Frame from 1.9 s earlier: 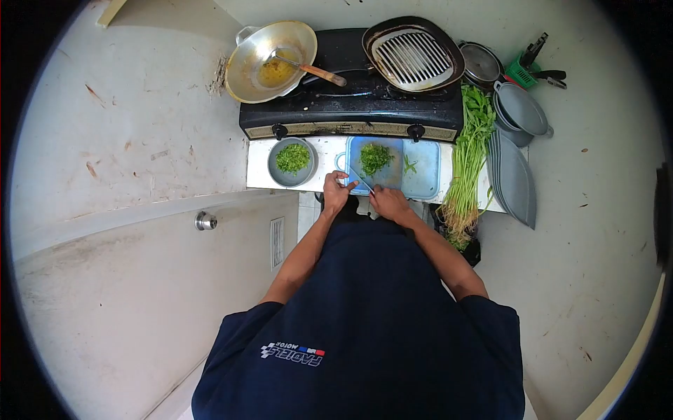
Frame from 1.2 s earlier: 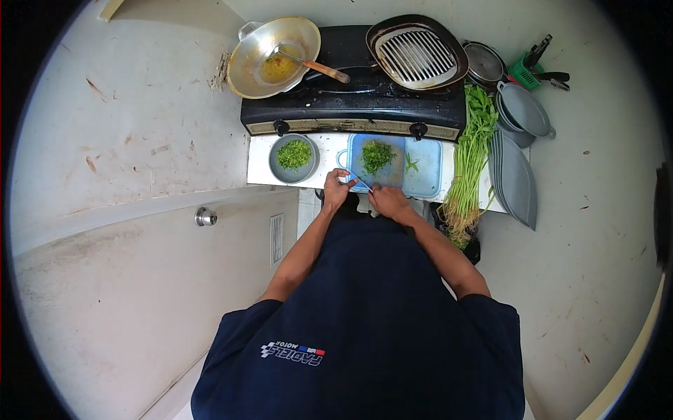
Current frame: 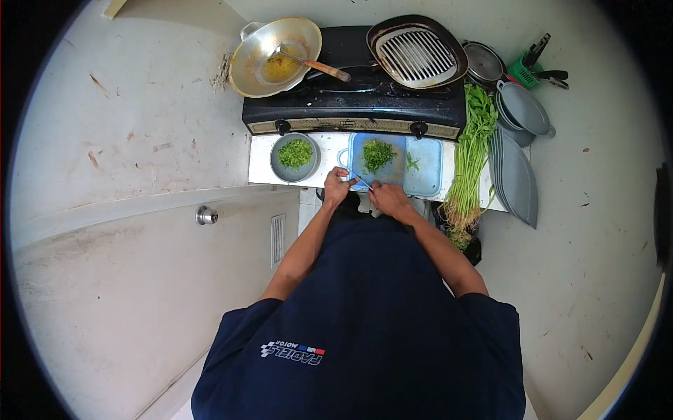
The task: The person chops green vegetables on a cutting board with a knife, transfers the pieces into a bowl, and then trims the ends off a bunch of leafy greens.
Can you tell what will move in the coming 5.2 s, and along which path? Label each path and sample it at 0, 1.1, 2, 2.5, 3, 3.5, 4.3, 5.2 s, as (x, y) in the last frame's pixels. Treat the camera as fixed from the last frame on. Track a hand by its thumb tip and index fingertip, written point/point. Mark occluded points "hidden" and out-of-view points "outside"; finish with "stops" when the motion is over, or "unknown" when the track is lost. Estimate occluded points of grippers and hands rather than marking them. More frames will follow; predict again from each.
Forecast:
kitchen knife with red handle: (364, 182) (364, 183) (363, 180) (374, 165) (378, 169) (376, 182) (380, 166) (380, 162)
left hand: (358, 180)/(346, 174) (357, 180)/(347, 174) (352, 182)/(346, 179) (365, 178)/(365, 158) (374, 176)/(376, 155) (348, 176)/(342, 161) (345, 175)/(344, 162) (361, 161)/(372, 151)
right hand: (370, 192)/(379, 190) (370, 193)/(377, 189) (372, 192)/(380, 188) (383, 180)/(392, 175) (391, 181)/(397, 174) (389, 189)/(396, 184) (392, 173)/(399, 174) (390, 170)/(400, 173)

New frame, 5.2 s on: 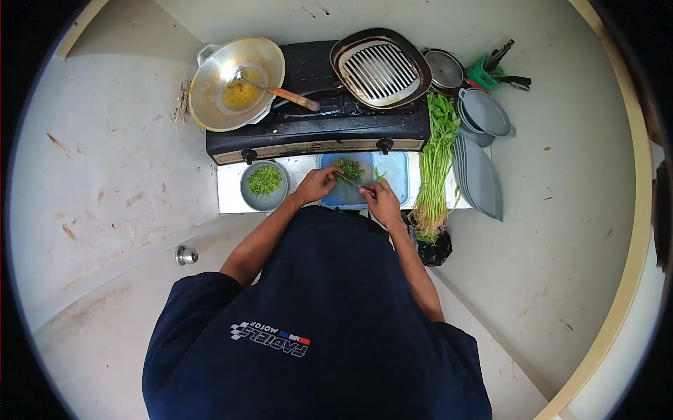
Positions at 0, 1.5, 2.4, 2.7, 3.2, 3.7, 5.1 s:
kitchen knife with red handle: (351, 183) (355, 185) (407, 201) (424, 207) (424, 210) (435, 172) (425, 162)
small leafy green sprig: (380, 174) (380, 174) (380, 174) (382, 180) (385, 177) (402, 187) (403, 185)
left hand: (333, 184)/(342, 172) (334, 191)/(347, 175) (370, 174)/(378, 173) (376, 176)/(383, 177) (383, 175)/(387, 173) (403, 187)/(406, 183) (403, 187)/(404, 183)
right hand: (362, 191)/(371, 191) (362, 196)/(356, 205) (412, 213)/(403, 219) (426, 220)/(417, 225) (426, 222)/(417, 227) (418, 194)/(423, 193) (410, 187)/(417, 185)

